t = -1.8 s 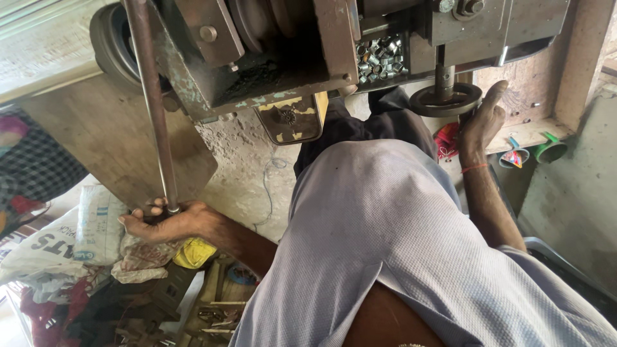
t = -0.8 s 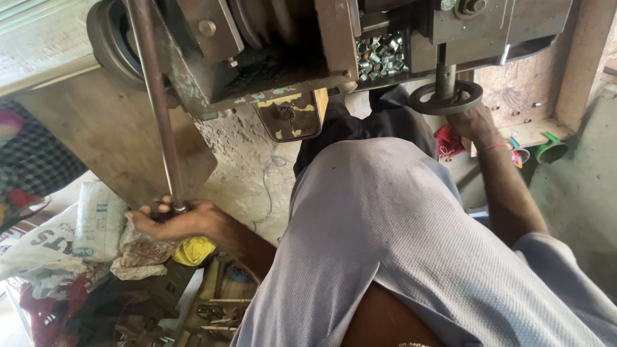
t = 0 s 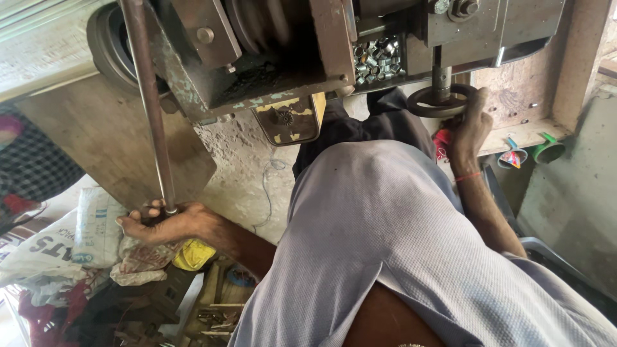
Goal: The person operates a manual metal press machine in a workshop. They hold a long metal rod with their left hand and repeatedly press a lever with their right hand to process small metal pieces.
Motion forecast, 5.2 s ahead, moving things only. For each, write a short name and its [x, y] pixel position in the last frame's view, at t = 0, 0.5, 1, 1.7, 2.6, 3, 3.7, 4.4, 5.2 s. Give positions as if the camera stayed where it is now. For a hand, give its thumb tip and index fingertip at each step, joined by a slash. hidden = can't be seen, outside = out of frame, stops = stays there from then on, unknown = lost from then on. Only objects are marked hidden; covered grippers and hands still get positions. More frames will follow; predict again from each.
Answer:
left hand: [118, 222]/[135, 216] [123, 223]/[135, 216] [120, 221]/[133, 216] [122, 223]/[136, 218] [121, 222]/[134, 217] [122, 223]/[135, 218] [131, 222]/[142, 217] [120, 221]/[137, 218] [123, 223]/[137, 218]
right hand: [485, 97]/[453, 96] [507, 89]/[467, 111] [460, 108]/[452, 111] [423, 118]/[419, 118] [503, 88]/[462, 104] [416, 114]/[416, 126] [434, 101]/[431, 93] [455, 98]/[435, 118] [434, 106]/[428, 121]

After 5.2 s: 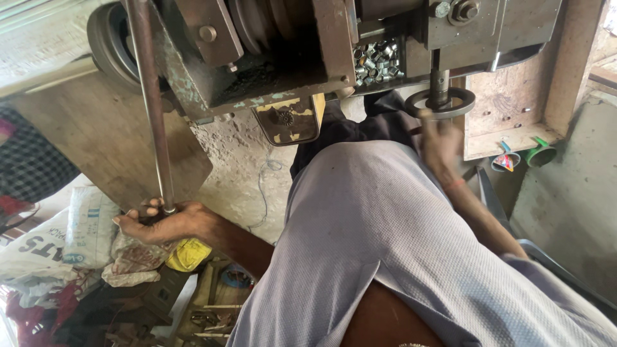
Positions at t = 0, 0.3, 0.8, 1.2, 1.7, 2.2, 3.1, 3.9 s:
black metal handwheel: [440, 103] [440, 103] [437, 99] [440, 99] [375, 136] stops
long steel lever rod: [152, 104] [151, 105] [159, 110] [168, 110] [200, 108] [180, 101] [175, 99] [185, 108]
left hand: [116, 222]/[130, 217] [112, 222]/[129, 215] [131, 220]/[146, 215] [137, 223]/[150, 217] [151, 211]/[168, 208] [154, 212]/[170, 210] [162, 215]/[177, 214] [159, 217]/[176, 217]
right hand: [429, 109]/[423, 123] [455, 109]/[441, 113] [427, 113]/[420, 106] [414, 122]/[412, 102] [497, 302]/[475, 307] [454, 237]/[461, 236] [403, 293]/[417, 257] [385, 313]/[380, 290]

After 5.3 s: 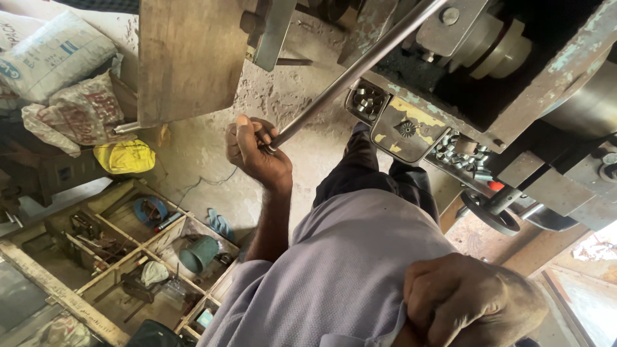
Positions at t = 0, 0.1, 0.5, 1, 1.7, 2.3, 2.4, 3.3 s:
long steel lever rod: [357, 69] [358, 70] [356, 71] [357, 72] [358, 71] [358, 70] [358, 71] [334, 57]
left hand: [241, 122]/[255, 134] [242, 122]/[254, 133] [241, 122]/[254, 134] [243, 121]/[254, 133] [244, 121]/[255, 133] [245, 120]/[258, 134] [245, 122]/[256, 135] [259, 119]/[242, 113]
right hand: outside outside/[441, 346] outside outside outside outside outside outside

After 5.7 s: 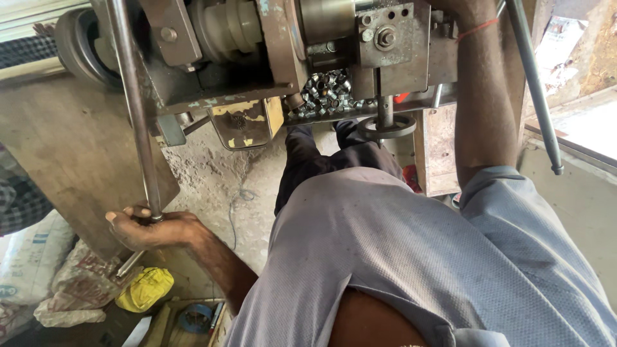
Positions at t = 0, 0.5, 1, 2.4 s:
long steel lever rod: [135, 101] [133, 99] [139, 99] [115, 84]
left hand: [108, 217]/[132, 216] [110, 217]/[133, 215] [114, 214]/[127, 206] [55, 215]/[76, 212]

